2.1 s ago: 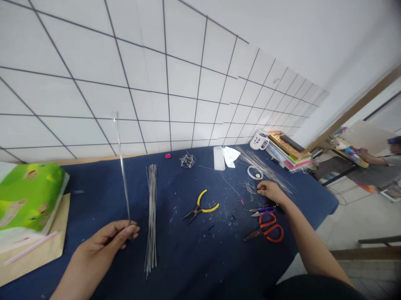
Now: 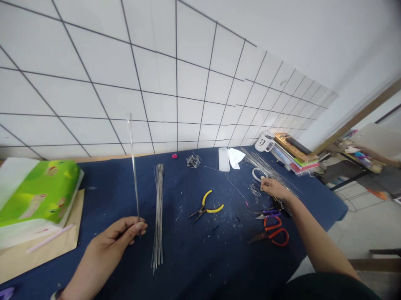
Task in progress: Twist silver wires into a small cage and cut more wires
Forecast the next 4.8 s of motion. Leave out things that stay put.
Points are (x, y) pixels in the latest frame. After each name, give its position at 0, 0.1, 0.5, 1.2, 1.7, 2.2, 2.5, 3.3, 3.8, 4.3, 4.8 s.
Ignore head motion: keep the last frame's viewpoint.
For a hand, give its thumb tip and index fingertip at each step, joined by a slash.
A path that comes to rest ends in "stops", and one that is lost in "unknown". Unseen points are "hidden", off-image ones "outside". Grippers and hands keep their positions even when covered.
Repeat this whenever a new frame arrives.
small bunch of long silver wires: (135, 172) (135, 172) (133, 172) (126, 170) (83, 170) (125, 157) (124, 147) (136, 151) (143, 165) (133, 165) (117, 163)
short bent silver wire piece: hidden hidden hidden hidden hidden hidden hidden hidden (131, 208) (128, 209) (125, 216)
left hand: (141, 226)/(145, 222) (142, 226)/(145, 222) (142, 224)/(144, 221) (135, 220)/(140, 222) (119, 214)/(125, 213) (122, 217)/(127, 216) (114, 216)/(119, 214) (125, 217)/(129, 216) (129, 216)/(134, 219) (129, 218)/(133, 222) (126, 219)/(130, 221)
right hand: (264, 188)/(263, 189) (263, 188)/(262, 189) (264, 188)/(263, 189) (173, 195)/(173, 204) (129, 210)/(132, 220) (127, 219)/(133, 229) (128, 220)/(129, 230) (131, 218)/(131, 226) (142, 205)/(130, 210) (141, 203)/(129, 208) (132, 214)/(125, 215)

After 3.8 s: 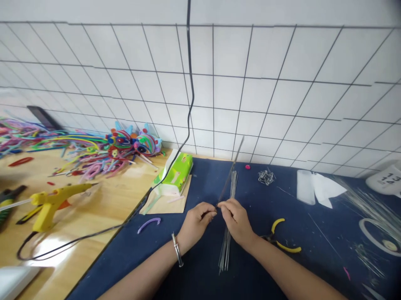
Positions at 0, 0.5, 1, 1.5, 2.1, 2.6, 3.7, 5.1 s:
small bunch of long silver wires: (231, 172) (225, 171) (216, 166) (212, 164) (220, 164) (224, 163) (232, 159) (213, 160)
left hand: (214, 212)/(216, 216) (214, 213)/(215, 218) (211, 213)/(213, 216) (211, 211)/(213, 214) (213, 212)/(214, 214) (213, 212)/(216, 214) (210, 214)/(216, 210) (207, 209)/(205, 211)
right hand: (225, 207)/(216, 207) (225, 205)/(216, 205) (217, 211)/(212, 210) (218, 210)/(216, 203) (217, 209)/(212, 202) (216, 209)/(212, 205) (217, 200)/(214, 201) (212, 206)/(207, 203)

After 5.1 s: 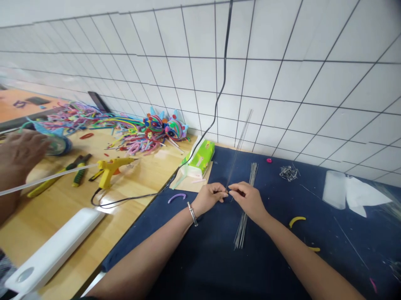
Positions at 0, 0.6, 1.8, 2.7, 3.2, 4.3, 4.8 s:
small bunch of long silver wires: (238, 150) (243, 154) (241, 154) (225, 151) (231, 156) (258, 175) (249, 172)
left hand: (228, 194)/(226, 196) (228, 194)/(226, 197) (229, 194)/(227, 197) (227, 189)/(227, 193) (229, 193)/(229, 195) (232, 198)/(231, 201) (237, 205)/(237, 207)
right hand: (233, 192)/(229, 189) (229, 191)/(227, 192) (230, 193)/(228, 194) (244, 187)/(239, 188) (238, 195)/(234, 194) (235, 197)/(233, 197) (240, 191)/(235, 195)

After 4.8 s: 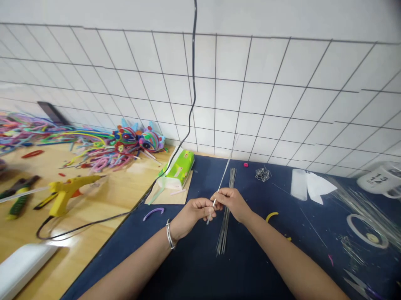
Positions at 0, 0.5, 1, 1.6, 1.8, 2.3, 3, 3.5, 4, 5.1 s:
small bunch of long silver wires: (223, 177) (222, 180) (224, 179) (225, 179) (224, 179) (226, 178) (227, 171) (230, 163) (208, 161) (205, 157)
short bent silver wire piece: hidden hidden hidden hidden hidden (212, 195) hidden hidden (212, 204) hidden
left hand: (214, 209)/(215, 212) (213, 210)/(216, 212) (214, 207)/(216, 210) (213, 203)/(213, 208) (212, 203)/(213, 207) (210, 199)/(211, 203) (211, 205)/(212, 207) (211, 207)/(213, 208) (204, 196)/(204, 200) (202, 195)/(204, 199)
right hand: (215, 196)/(212, 200) (217, 193)/(214, 200) (218, 192)/(216, 195) (217, 191)/(216, 195) (218, 190)/(216, 195) (219, 189)/(218, 194) (216, 191)/(215, 194) (214, 194)/(211, 196) (221, 188)/(216, 187) (216, 184)/(214, 184)

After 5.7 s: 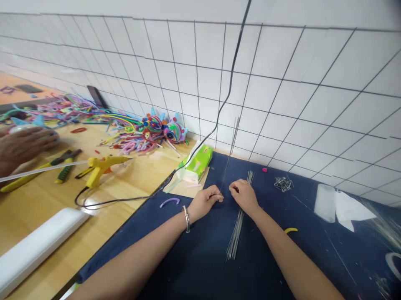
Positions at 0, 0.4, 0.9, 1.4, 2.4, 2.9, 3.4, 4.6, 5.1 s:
small bunch of long silver wires: (229, 156) (228, 157) (230, 160) (267, 203) (269, 223) (269, 225) (272, 225) (253, 207) (252, 202)
single thin silver wire: (335, 250) (335, 250) (335, 250) (335, 250) (335, 250) (335, 250) (335, 250) (336, 249) (320, 222)
left hand: (221, 195)/(222, 200) (221, 195)/(221, 200) (227, 203)/(226, 205) (248, 249)/(247, 250) (250, 258)/(249, 264) (250, 255)/(248, 261) (250, 252)/(248, 259) (247, 241)/(245, 246) (244, 236)/(243, 242)
right hand: (233, 189)/(231, 190) (239, 173)/(235, 172) (251, 212)/(246, 213) (258, 237)/(253, 229) (260, 240)/(255, 236) (260, 240)/(254, 236) (261, 240)/(256, 237) (341, 255)/(347, 257) (323, 229)/(322, 226)

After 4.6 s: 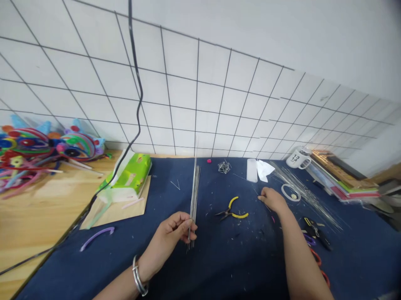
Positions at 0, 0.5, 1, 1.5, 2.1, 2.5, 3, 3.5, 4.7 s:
small bunch of long silver wires: (193, 192) (191, 188) (193, 183) (180, 186) (179, 189) (180, 186) (176, 183) stops
small silver wire cage: (224, 167) (224, 167) (224, 167) (224, 167) (216, 170) (209, 173) (182, 202) (182, 208) (179, 207)
single thin silver wire: (258, 195) (247, 182) (252, 189) (257, 196) (262, 198) stops
left hand: (193, 220)/(194, 225) (190, 218)/(192, 223) (188, 216)/(189, 221) (170, 208)/(170, 213) (167, 213)/(164, 215) (172, 207)/(173, 207) (172, 209)/(173, 203) (177, 213)/(179, 204) (171, 210)/(163, 207)
right hand: (261, 197)/(264, 197) (250, 186)/(250, 185) (242, 181)/(243, 176) (259, 190)/(261, 192) unknown

